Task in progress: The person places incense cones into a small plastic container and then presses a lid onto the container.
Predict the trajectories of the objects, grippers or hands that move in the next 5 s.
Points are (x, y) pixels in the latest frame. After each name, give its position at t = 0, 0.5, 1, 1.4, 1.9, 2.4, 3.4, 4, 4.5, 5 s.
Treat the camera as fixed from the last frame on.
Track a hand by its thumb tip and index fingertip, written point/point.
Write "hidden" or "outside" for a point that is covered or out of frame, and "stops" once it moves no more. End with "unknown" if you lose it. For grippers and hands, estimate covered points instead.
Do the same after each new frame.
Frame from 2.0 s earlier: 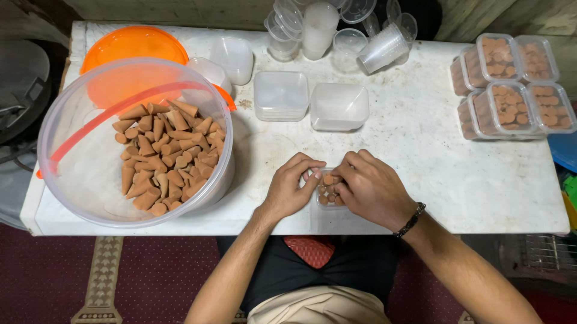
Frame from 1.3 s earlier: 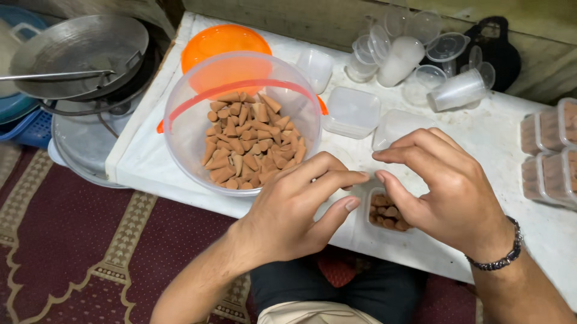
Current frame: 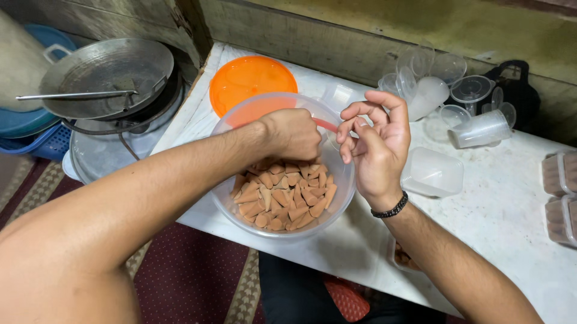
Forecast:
brown incense cone: hidden hidden hidden (404, 215) (440, 240) (434, 237) (431, 250) (434, 247) (430, 255) (408, 248)
left hand: (301, 144)/(294, 149) (303, 145)/(299, 143) (299, 144)/(302, 143) (409, 223)/(412, 216) (435, 240)/(431, 224) (422, 231)/(416, 224) (439, 260)/(438, 245) (431, 246)/(426, 243) (402, 239)/(406, 220) (395, 242)/(403, 220)
right hand: (360, 123)/(369, 96) (357, 123)/(368, 97) (357, 128)/(366, 101) (441, 196)/(442, 173) (448, 263)/(461, 249) (447, 251)/(450, 246) (432, 266)/(439, 244) (440, 263)/(449, 246) (434, 261)/(430, 249) (412, 256)/(412, 249)

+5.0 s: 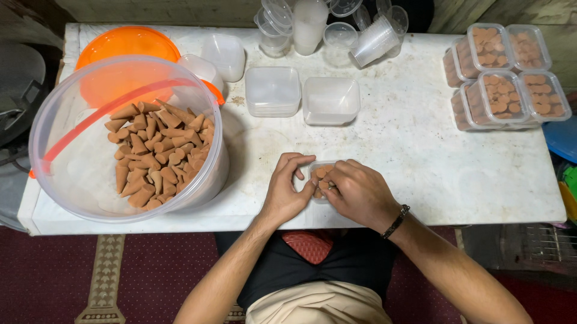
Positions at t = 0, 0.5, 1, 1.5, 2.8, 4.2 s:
left hand: (311, 182)/(313, 158) (313, 182)/(314, 162) (316, 184)/(318, 162) (189, 199)/(182, 178) (180, 172)/(184, 168) (282, 158)/(284, 156)
right hand: (329, 190)/(329, 183) (327, 188)/(329, 187) (337, 180)/(335, 177) (238, 158)/(228, 150) (154, 112)/(122, 88) (332, 168)/(332, 150)

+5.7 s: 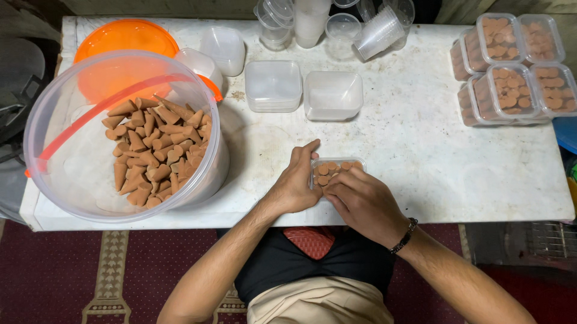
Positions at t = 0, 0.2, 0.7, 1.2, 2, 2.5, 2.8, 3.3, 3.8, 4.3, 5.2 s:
clear rectangular plastic lid: (273, 81) (273, 81) (273, 81) (273, 81) (273, 81) (273, 81) (268, 81) (271, 79) (311, 104) (340, 177) (336, 183)
left hand: (314, 190)/(317, 142) (312, 188)/(315, 143) (315, 192)/(314, 145) (294, 143)/(295, 151) (272, 110)/(235, 84) (275, 108)/(237, 84) (275, 105)/(234, 84) (271, 104)/(251, 86) (268, 105)/(248, 86) (308, 164)/(306, 143) (315, 163)/(315, 139)
right hand: (328, 195)/(329, 195) (330, 195)/(331, 197) (339, 197)/(335, 198) (328, 180)/(333, 183) (285, 103)/(284, 101) (283, 100)/(287, 104) (284, 99)/(288, 102) (288, 91)/(288, 92) (331, 129)/(330, 130) (353, 198)/(354, 200) (357, 181)/(356, 176)

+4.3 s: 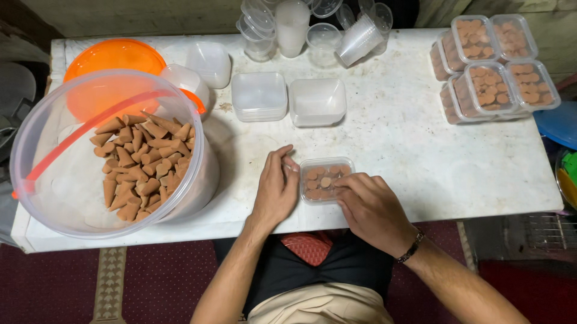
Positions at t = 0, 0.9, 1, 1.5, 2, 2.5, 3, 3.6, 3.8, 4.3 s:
small clear rectangular container of cones: (326, 183) (324, 188) (326, 185) (324, 186) (323, 186) (324, 186) (321, 186) (317, 189) stops
clear rectangular plastic lid: (326, 179) (324, 186) (326, 183) (324, 184) (323, 184) (324, 184) (321, 184) (316, 187) stops
left hand: (294, 168)/(292, 148) (302, 167)/(300, 144) (305, 162)/(304, 138) (298, 160)/(306, 166) (299, 160)/(306, 165) (308, 154)/(311, 164) (307, 156)/(307, 165) (312, 156)/(309, 164) (312, 156)/(309, 164) (297, 159)/(297, 164)
right hand: (341, 200)/(342, 202) (345, 183)/(344, 177) (341, 170)/(337, 158) (320, 152)/(316, 152) (320, 154)/(315, 154) (327, 149)/(318, 154) (328, 150)/(320, 154) (321, 164)/(318, 168) (321, 165)/(318, 170) (326, 160)/(320, 166)

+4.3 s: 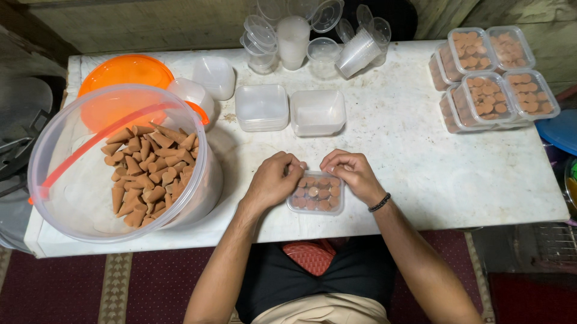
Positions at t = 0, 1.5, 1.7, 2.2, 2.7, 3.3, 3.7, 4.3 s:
left hand: (300, 167)/(300, 172) (314, 165)/(314, 170) (315, 170)/(316, 174) (311, 169)/(314, 174) (303, 168)/(304, 172) (313, 166)/(314, 171) (303, 168)/(303, 172) (317, 166)/(317, 171)

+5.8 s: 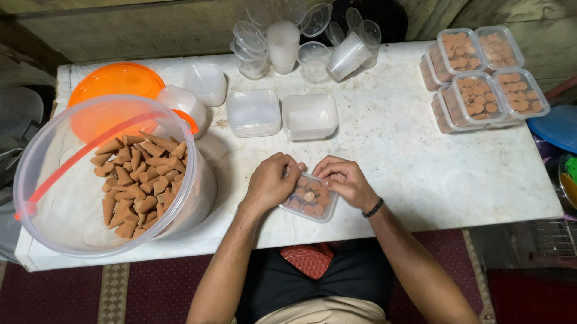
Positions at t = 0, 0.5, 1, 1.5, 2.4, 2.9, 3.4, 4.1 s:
small clear rectangular container of cones: (309, 197) (309, 196) (310, 196) (306, 177) (391, 185) (456, 183) (513, 164) (521, 155)
clear rectangular plastic lid: (309, 195) (309, 194) (310, 194) (306, 175) (391, 182) (458, 181) (515, 161) (523, 153)
left hand: (300, 166)/(297, 175) (311, 171)/(302, 175) (312, 181)/(297, 161) (292, 198)/(272, 161) (385, 214)/(366, 171) (449, 211)/(431, 171) (507, 186)/(491, 151) (515, 178)/(497, 145)
right hand: (322, 182)/(317, 182) (324, 178)/(316, 180) (324, 177)/(317, 181) (332, 180)/(327, 165) (405, 210)/(408, 191) (467, 209)/(475, 189) (523, 186)/(539, 167) (531, 178)/(547, 160)

